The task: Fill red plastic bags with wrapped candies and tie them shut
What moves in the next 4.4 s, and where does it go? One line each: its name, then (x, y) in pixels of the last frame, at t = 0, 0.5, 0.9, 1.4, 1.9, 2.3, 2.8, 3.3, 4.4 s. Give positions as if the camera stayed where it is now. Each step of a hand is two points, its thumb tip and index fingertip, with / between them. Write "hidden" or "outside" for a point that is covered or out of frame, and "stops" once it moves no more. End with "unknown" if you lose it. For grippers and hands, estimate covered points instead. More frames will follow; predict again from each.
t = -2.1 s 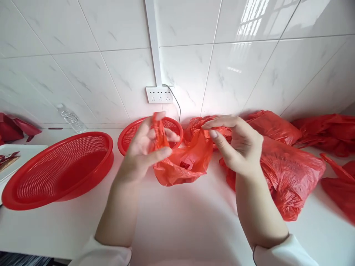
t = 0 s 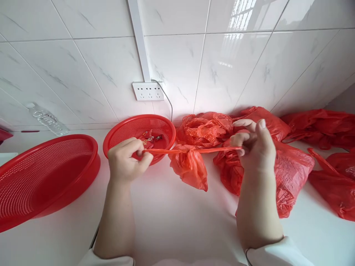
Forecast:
red plastic bag of candies: (190, 167) (190, 175) (188, 176) outside outside outside stops
red plastic bag: hidden hidden hidden hidden (206, 126) (206, 126) (215, 87) (191, 124) (189, 162)
left hand: (143, 153)/(138, 160) (153, 158)/(156, 156) (164, 155)/(163, 152) (163, 157)/(162, 152) (162, 157)/(162, 154) (165, 160)/(166, 157) (170, 157)/(170, 153) (181, 147)/(173, 129) (206, 169)/(205, 169)
right hand: (262, 119)/(237, 126) (230, 138)/(226, 142) (190, 177)/(186, 166) outside (337, 135)/(354, 138) (216, 138)/(217, 140) (227, 97)/(234, 77) (199, 140)/(210, 111) (202, 159)/(200, 148)

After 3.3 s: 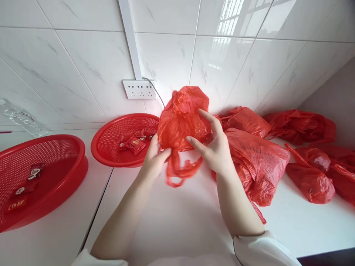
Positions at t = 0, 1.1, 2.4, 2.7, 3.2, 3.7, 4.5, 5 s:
red plastic bag: (183, 122) (182, 160) (186, 165) (181, 176) (176, 190) (171, 192) (165, 196) (165, 196)
red plastic colander: (128, 140) (128, 140) (128, 140) (128, 140) (128, 140) (128, 140) (136, 139) (148, 135)
small dark wrapped candy: (152, 136) (152, 136) (152, 136) (152, 136) (152, 136) (152, 136) (156, 134) (166, 154)
large red cartoon candy packet: (136, 146) (136, 146) (136, 146) (136, 146) (136, 146) (136, 146) (139, 140) (155, 152)
red candy packet with round logo: (122, 145) (122, 145) (122, 145) (122, 145) (122, 145) (122, 145) (123, 141) (144, 160)
left hand: (174, 146)/(166, 128) (198, 166)/(198, 166) (175, 184)/(173, 181) (173, 188)/(168, 186) (168, 191)/(177, 179) (165, 184)/(167, 173) (150, 168)/(153, 162) (152, 175)/(157, 167)
right hand: (191, 137)/(201, 110) (194, 156)/(192, 146) (215, 146)/(212, 142) (195, 174)/(192, 174) (190, 188)/(178, 177) (187, 195)/(173, 177) (175, 178)/(167, 174) (168, 157)/(166, 147)

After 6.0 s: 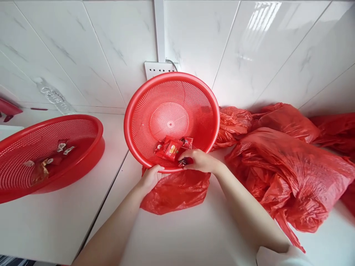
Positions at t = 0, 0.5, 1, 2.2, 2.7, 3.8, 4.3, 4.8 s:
small dark wrapped candy: (183, 163) (184, 168) (184, 196) stops
red and black candy packet: (187, 143) (189, 145) (184, 145) (199, 141) (186, 148) hidden (179, 188) (179, 188)
large red cartoon candy packet: (171, 149) (176, 153) (175, 155) (182, 156) (183, 160) (181, 155) (180, 155) (189, 137)
red candy packet with round logo: (159, 148) (162, 150) (162, 150) (166, 154) (167, 155) stops
right hand: (184, 169)/(178, 161) (186, 168)/(179, 165) (187, 153)/(184, 143) (206, 128)/(194, 133) (190, 149)/(186, 137) unknown

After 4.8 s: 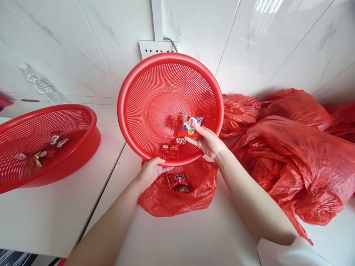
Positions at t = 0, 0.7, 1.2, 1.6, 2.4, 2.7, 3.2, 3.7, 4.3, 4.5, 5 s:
red plastic colander: (170, 111) (171, 111) (171, 110) (170, 110) (170, 109) (171, 109) (174, 108) (170, 110) (171, 109) (170, 110) (179, 109)
large red cartoon candy packet: (189, 126) (187, 130) (185, 141) (186, 141) (188, 179) stops
small red and gold candy: (174, 148) (174, 147) (174, 147) (174, 147) (174, 146) (174, 147) (175, 151) (182, 141) (177, 155) (166, 194) (166, 194)
red candy packet with round logo: (165, 148) (165, 147) (165, 147) (165, 147) (165, 147) (166, 147) (166, 148) (166, 148) (166, 148) (166, 148) (173, 151)
right hand: (194, 123)/(188, 124) (186, 131)/(182, 130) (189, 130)/(190, 134) (189, 130)/(194, 135) (187, 171)/(187, 169) (183, 146)/(175, 145) (179, 154)/(175, 151) (184, 137)/(180, 139) (179, 157)/(172, 153) (174, 163)/(170, 163) (172, 153)/(167, 145)

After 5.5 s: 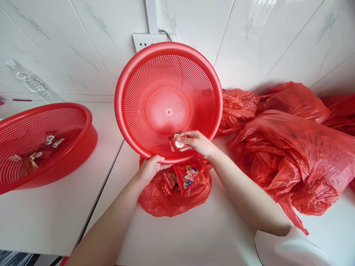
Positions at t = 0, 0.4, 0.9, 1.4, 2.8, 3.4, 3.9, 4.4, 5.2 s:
red plastic colander: (169, 104) (159, 103) (173, 92) (156, 98) (195, 31) outside (212, 35) hidden outside
red plastic colander: (44, 146) (44, 146) (44, 146) (44, 146) (44, 146) (8, 150) (119, 109) (126, 114) (136, 122)
red candy packet with round logo: (179, 143) (184, 167) stops
dark red candy with white label: (175, 137) (177, 135) (185, 142) (181, 146) (175, 178) stops
left hand: (165, 157)/(170, 147) (162, 154)/(171, 149) (167, 160)/(172, 147) (159, 153)/(168, 148) (160, 184)/(167, 189) (86, 149)/(65, 145) (127, 139)/(123, 136) unknown
right hand: (177, 139)/(175, 140) (184, 149)/(179, 150) (184, 146)/(178, 143) (182, 148)/(175, 146) (217, 111)/(230, 103) (247, 100)/(264, 94) (230, 112)/(243, 103) (173, 161)/(178, 145) (50, 217)/(69, 185)

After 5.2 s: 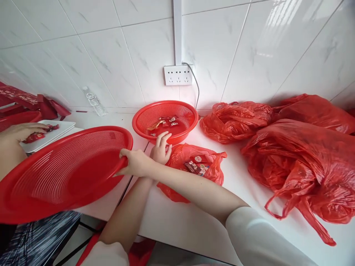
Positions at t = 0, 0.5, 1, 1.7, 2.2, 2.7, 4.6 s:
red plastic bag: (192, 170) (192, 170) (192, 170) (195, 169) (194, 162) (199, 161) (222, 152)
red plastic colander: (67, 174) (87, 146) stops
left hand: (171, 145)/(171, 134) (171, 146)/(173, 134) (171, 154)/(176, 153) (171, 174)/(176, 173) (167, 148)/(170, 143) (178, 174)/(179, 154) (215, 134)/(212, 119)
right hand: (112, 177)/(121, 161) (115, 165)/(114, 139) (197, 175)/(194, 176) (188, 181)/(187, 178) (207, 162)/(207, 165) (236, 164)/(238, 164) (209, 143)/(208, 136)

